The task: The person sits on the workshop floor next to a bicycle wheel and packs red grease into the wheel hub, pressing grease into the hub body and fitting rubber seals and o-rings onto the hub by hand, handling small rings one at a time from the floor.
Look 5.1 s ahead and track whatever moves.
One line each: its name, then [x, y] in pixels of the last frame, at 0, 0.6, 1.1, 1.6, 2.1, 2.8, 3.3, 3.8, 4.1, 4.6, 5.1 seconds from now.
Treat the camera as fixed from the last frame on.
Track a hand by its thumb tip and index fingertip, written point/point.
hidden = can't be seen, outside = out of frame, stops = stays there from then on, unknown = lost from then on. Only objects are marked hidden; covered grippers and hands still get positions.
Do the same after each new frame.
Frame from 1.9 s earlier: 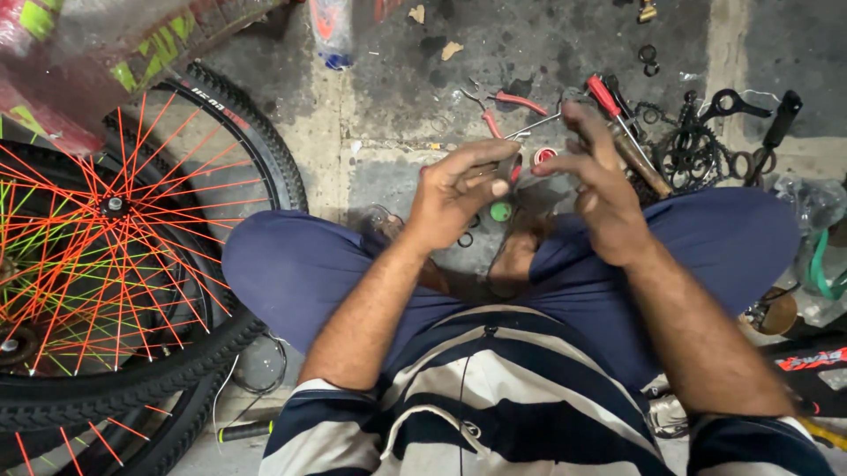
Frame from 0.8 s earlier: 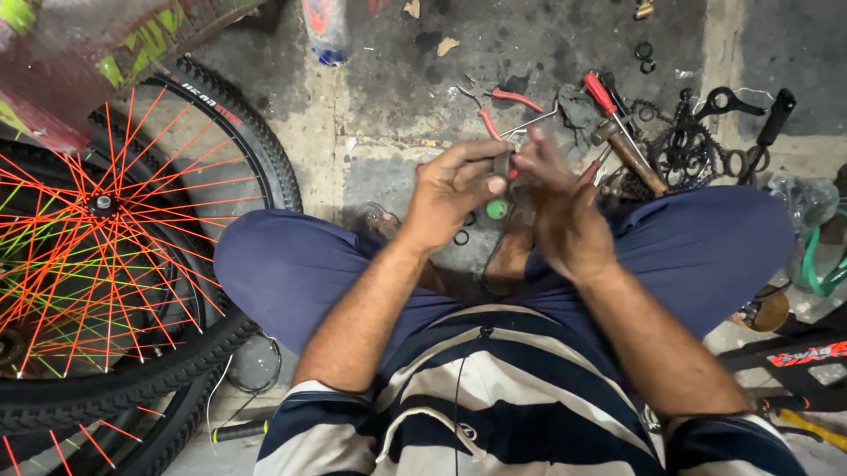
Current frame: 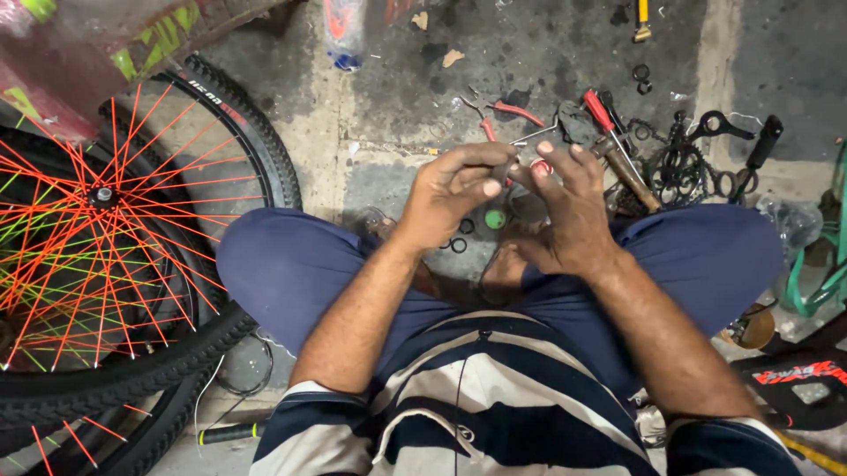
greased bearing ring: [504, 168] [493, 159] [484, 152] [475, 152] [481, 153] [488, 138] [488, 144] [491, 159] [488, 153] [493, 156] [480, 146]
left hand: [495, 189]/[501, 157] [488, 186]/[484, 152] [482, 177]/[472, 141] [472, 176]/[461, 145] [478, 174]/[467, 145] [478, 152]/[478, 122] [473, 155]/[482, 124] [478, 177]/[483, 143] [477, 177]/[473, 146] [473, 174]/[474, 156] [467, 159]/[470, 128]
right hand: [506, 235]/[543, 162] [508, 242]/[544, 169] [558, 156]/[554, 131] [524, 186]/[543, 171] [528, 175]/[543, 162] [528, 157]/[511, 119] [529, 187]/[548, 142] [511, 205]/[538, 130] [521, 209]/[568, 125] [512, 194]/[530, 140] [547, 211]/[553, 123]

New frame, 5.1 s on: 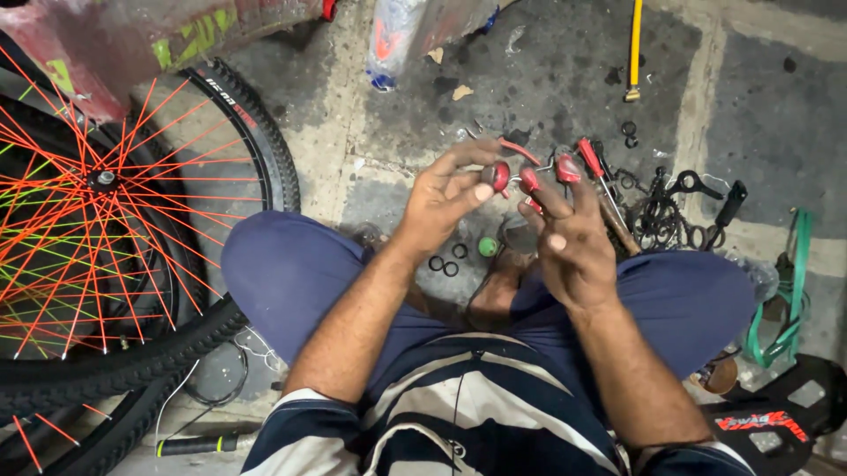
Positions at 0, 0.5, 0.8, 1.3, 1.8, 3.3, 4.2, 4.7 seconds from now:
left hand: [483, 187]/[488, 158] [473, 177]/[487, 143] [464, 165]/[489, 156] [467, 167]/[488, 163] [476, 179]/[495, 169] [480, 187]/[492, 162] [483, 189]/[473, 164] [490, 196]/[479, 170]
right hand: [556, 243]/[566, 163] [530, 251]/[582, 158] [503, 250]/[565, 169] [507, 236]/[541, 190] [500, 245]/[532, 180] [522, 245]/[587, 155] [552, 252]/[583, 166] [479, 255]/[549, 186]

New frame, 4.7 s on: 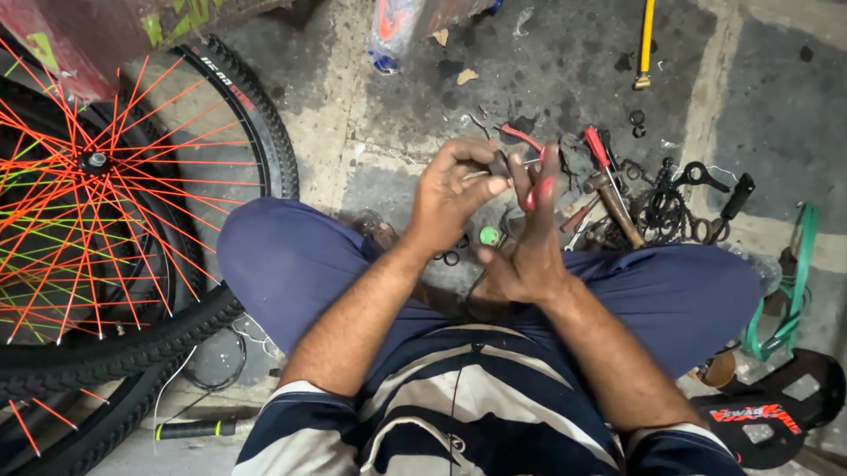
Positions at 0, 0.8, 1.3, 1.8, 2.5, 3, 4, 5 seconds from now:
greased bearing ring: [500, 165] [508, 171] [503, 167] [490, 166] [495, 180] [508, 175] hidden [406, 189]
left hand: [495, 185]/[485, 158] [493, 190]/[498, 151] [493, 189]/[500, 165] [476, 164]/[495, 146] [479, 167]/[501, 166] [493, 198]/[493, 175] [412, 196]/[405, 187] [445, 219]/[445, 206]
right hand: [482, 246]/[558, 176] [517, 229]/[579, 157] [593, 224]/[548, 160] [534, 251]/[592, 153] [503, 234]/[551, 169] [509, 247]/[556, 166] [570, 199]/[629, 155] [577, 203]/[622, 163]

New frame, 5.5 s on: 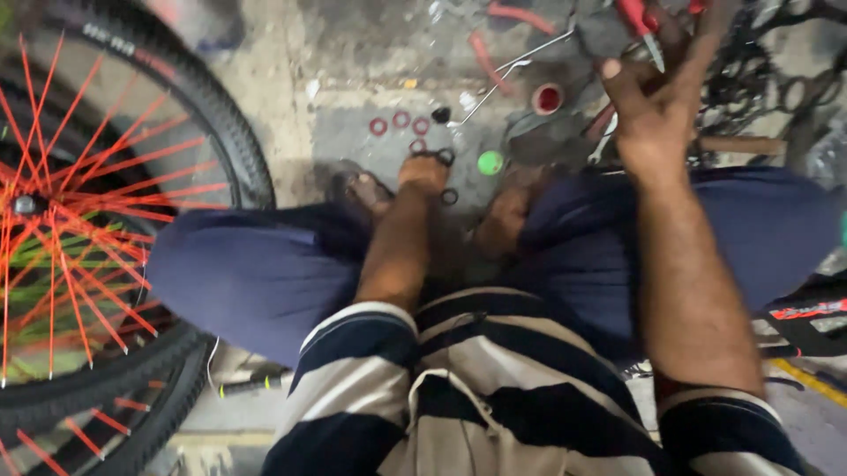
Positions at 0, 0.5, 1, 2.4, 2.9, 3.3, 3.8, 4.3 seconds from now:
greased bearing ring: outside outside outside [569, 87] [518, 86] [527, 84] [524, 92] [519, 88]
left hand: [441, 173]/[441, 173] [447, 170]/[446, 155] [457, 178]/[451, 167] [550, 134]/[580, 116] [483, 164]/[501, 83] [494, 165]/[503, 93] [493, 186]/[494, 106] [485, 173]/[487, 103]
right hand: [618, 84]/[717, 12] outside outside [634, 138]/outside [523, 215]/[672, 162] [518, 193]/[605, 187] [523, 235]/[653, 167] [502, 204]/[593, 202]

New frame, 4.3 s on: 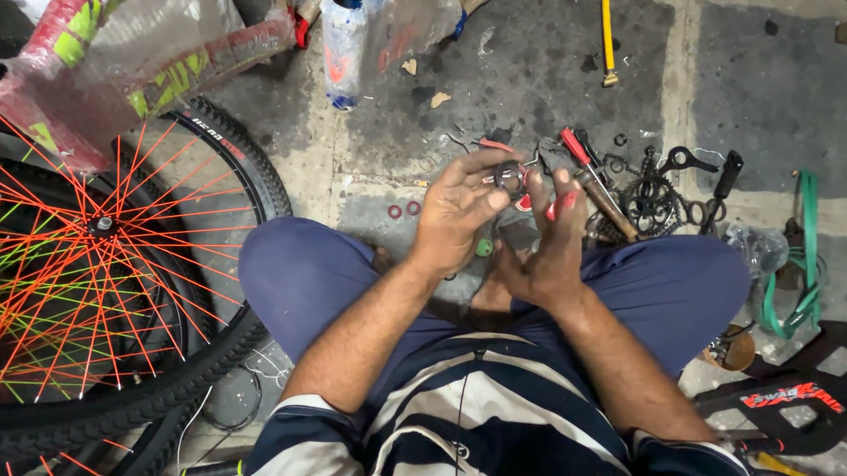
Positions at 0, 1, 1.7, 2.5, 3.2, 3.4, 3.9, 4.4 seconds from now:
right hand: [507, 235]/[573, 197] [549, 244]/[547, 170] [518, 244]/[576, 167] [525, 232]/[577, 180] [535, 255]/[583, 184] [542, 246]/[600, 176] [512, 232]/[565, 186] [514, 247]/[572, 182]

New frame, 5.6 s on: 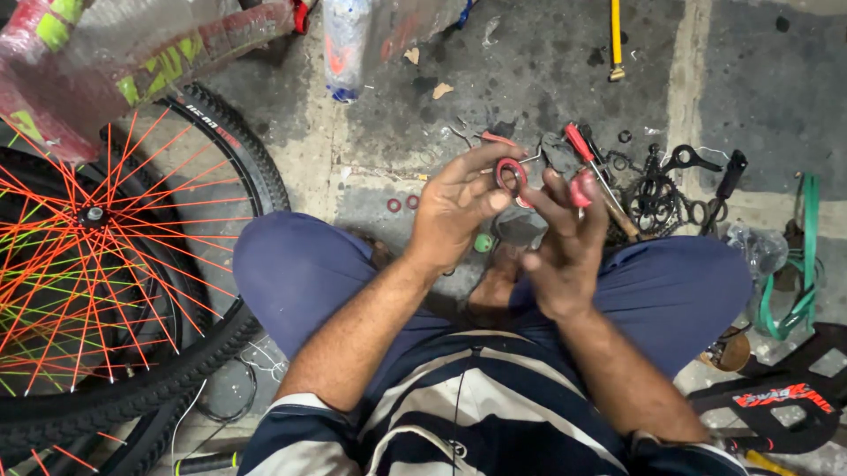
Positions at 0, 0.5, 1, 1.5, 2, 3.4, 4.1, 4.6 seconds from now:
greased bearing ring: [510, 175] [504, 178] [507, 176] [507, 182] [494, 166] hidden hidden hidden
dark bearing ring: [625, 136] [625, 136] [625, 136] [625, 136] [625, 136] [625, 136] [642, 131] [657, 127]
left hand: [504, 198]/[506, 152] [504, 203]/[500, 157] [501, 200]/[507, 154] [500, 202]/[500, 161] [496, 189]/[492, 151] [413, 229]/[407, 217] [416, 241]/[406, 237] [458, 208]/[453, 200]
right hand: [521, 256]/[592, 182] [488, 244]/[558, 197] [494, 241]/[569, 183] [498, 244]/[568, 206] [499, 250]/[560, 203] [713, 207]/[800, 196] [617, 170]/[630, 125] [636, 140]/[705, 108]

